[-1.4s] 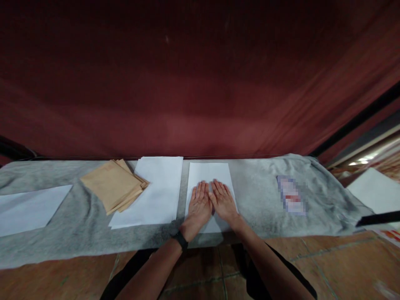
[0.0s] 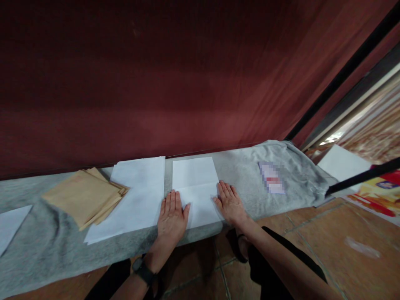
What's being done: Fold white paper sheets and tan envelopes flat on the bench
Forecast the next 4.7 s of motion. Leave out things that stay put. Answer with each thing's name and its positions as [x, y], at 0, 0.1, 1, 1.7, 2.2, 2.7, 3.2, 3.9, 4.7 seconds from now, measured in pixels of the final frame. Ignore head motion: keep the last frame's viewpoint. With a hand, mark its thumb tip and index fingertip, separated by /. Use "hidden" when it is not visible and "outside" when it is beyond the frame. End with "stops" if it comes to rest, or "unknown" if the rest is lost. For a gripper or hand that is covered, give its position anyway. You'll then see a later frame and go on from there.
left hand: [187, 206]/[177, 194] [186, 202]/[178, 190] [185, 178]/[180, 168] [189, 173]/[188, 165] [180, 173]/[175, 165] [197, 201]/[199, 185] [189, 203]/[181, 190] [196, 193]/[196, 180] [195, 178]/[196, 167]
right hand: [216, 198]/[219, 185] [216, 193]/[219, 183] [199, 172]/[202, 164] [192, 171]/[192, 164] [206, 167]/[211, 159] [197, 200]/[196, 186] [211, 201]/[215, 185] [198, 191]/[198, 179] [195, 172]/[194, 166]

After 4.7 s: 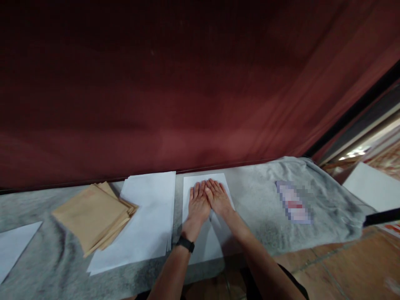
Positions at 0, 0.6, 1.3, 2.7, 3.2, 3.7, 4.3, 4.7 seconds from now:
creased white paper sheet: [208, 215] [208, 215] [208, 215] [212, 219] [218, 213] [221, 210] [211, 166] [213, 191]
left hand: [207, 196]/[208, 184] [195, 190]/[187, 182] [210, 227]/[214, 209] [188, 205]/[185, 209] [193, 203]/[189, 208] [196, 202]/[191, 204] [185, 191]/[180, 199] [196, 211]/[188, 213]
right hand: [208, 190]/[206, 183] [216, 187]/[220, 177] [209, 227]/[208, 209] [228, 201]/[233, 207] [234, 192]/[235, 192] [240, 189]/[241, 189] [244, 180]/[245, 183] [240, 198]/[242, 199]

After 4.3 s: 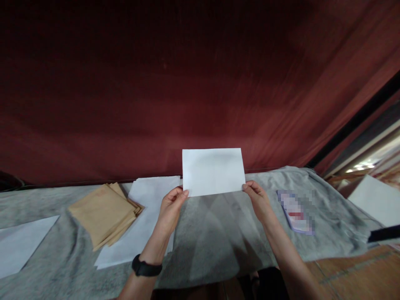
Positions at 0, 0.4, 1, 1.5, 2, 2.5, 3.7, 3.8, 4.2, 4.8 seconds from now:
creased white paper sheet: [213, 172] [214, 196] [213, 211] stops
left hand: [189, 193]/[184, 201] [197, 214]/[190, 216] [192, 229]/[193, 210] [190, 230]/[197, 215] [190, 227]/[194, 217] [212, 215]/[214, 201] [203, 217]/[199, 202] [210, 221]/[210, 204] [207, 220]/[204, 204] [200, 220]/[194, 206]
right hand: [244, 187]/[245, 189] [240, 204]/[242, 206] [239, 215]/[235, 207] [239, 212]/[231, 201] [239, 214]/[232, 210] [209, 207]/[206, 198] [225, 208]/[228, 195] [214, 213]/[214, 199] [214, 215]/[215, 201] [228, 213]/[231, 199]

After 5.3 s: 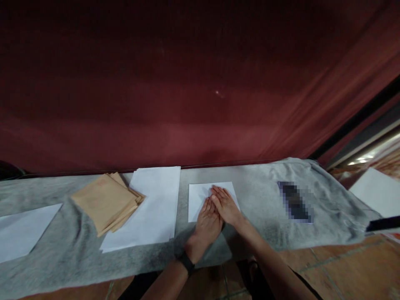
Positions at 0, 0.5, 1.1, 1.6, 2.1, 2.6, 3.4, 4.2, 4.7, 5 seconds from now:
left hand: [221, 215]/[223, 200] [227, 231]/[224, 213] [219, 230]/[216, 210] [201, 220]/[204, 208] [195, 220]/[205, 210] [190, 190]/[190, 191] [194, 205]/[193, 191] [204, 204]/[201, 191] [199, 204]/[194, 190] [200, 204]/[195, 190]
right hand: [214, 198]/[210, 190] [212, 194]/[211, 185] [224, 197]/[226, 185] [236, 198]/[236, 186] [227, 223]/[218, 206] [239, 194]/[238, 196] [235, 192]/[233, 185] [212, 201]/[213, 189] [223, 199]/[226, 186] [226, 200]/[230, 187]

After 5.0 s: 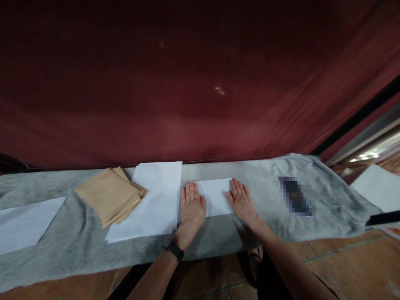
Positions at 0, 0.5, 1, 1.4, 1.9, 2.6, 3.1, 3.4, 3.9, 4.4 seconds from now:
left hand: [201, 199]/[196, 185] [216, 205]/[218, 190] [207, 199]/[204, 186] [201, 199]/[196, 186] [207, 202]/[202, 188] [205, 201]/[199, 188] [200, 199]/[194, 187] [201, 198]/[195, 186] [209, 197]/[208, 185] [200, 195]/[196, 183]
right hand: [227, 195]/[231, 182] [216, 196]/[216, 184] [218, 197]/[220, 185] [227, 196]/[230, 184] [229, 196]/[231, 183] [222, 198]/[224, 185] [230, 195]/[234, 182] [236, 190]/[239, 180] [213, 195]/[214, 184] [222, 194]/[225, 182]

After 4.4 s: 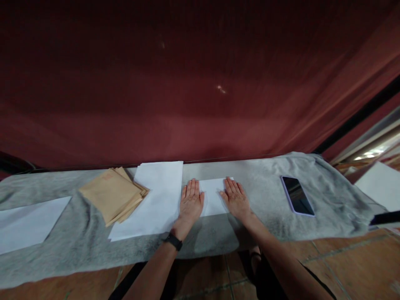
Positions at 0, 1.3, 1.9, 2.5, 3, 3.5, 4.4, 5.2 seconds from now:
creased white paper sheet: [214, 197] [215, 201] [226, 182] [214, 196] stops
left hand: [201, 194]/[197, 182] [198, 185]/[196, 188] [211, 191]/[211, 185] [198, 188]/[192, 173] [196, 191]/[197, 179] [196, 191]/[197, 179] [214, 201]/[217, 188] [203, 197]/[199, 184]
right hand: [223, 193]/[225, 181] [212, 228]/[207, 203] [240, 184]/[234, 179] [237, 199]/[235, 188] [237, 202]/[233, 192] [237, 204]/[233, 194] [214, 194]/[212, 185] [225, 193]/[228, 181]

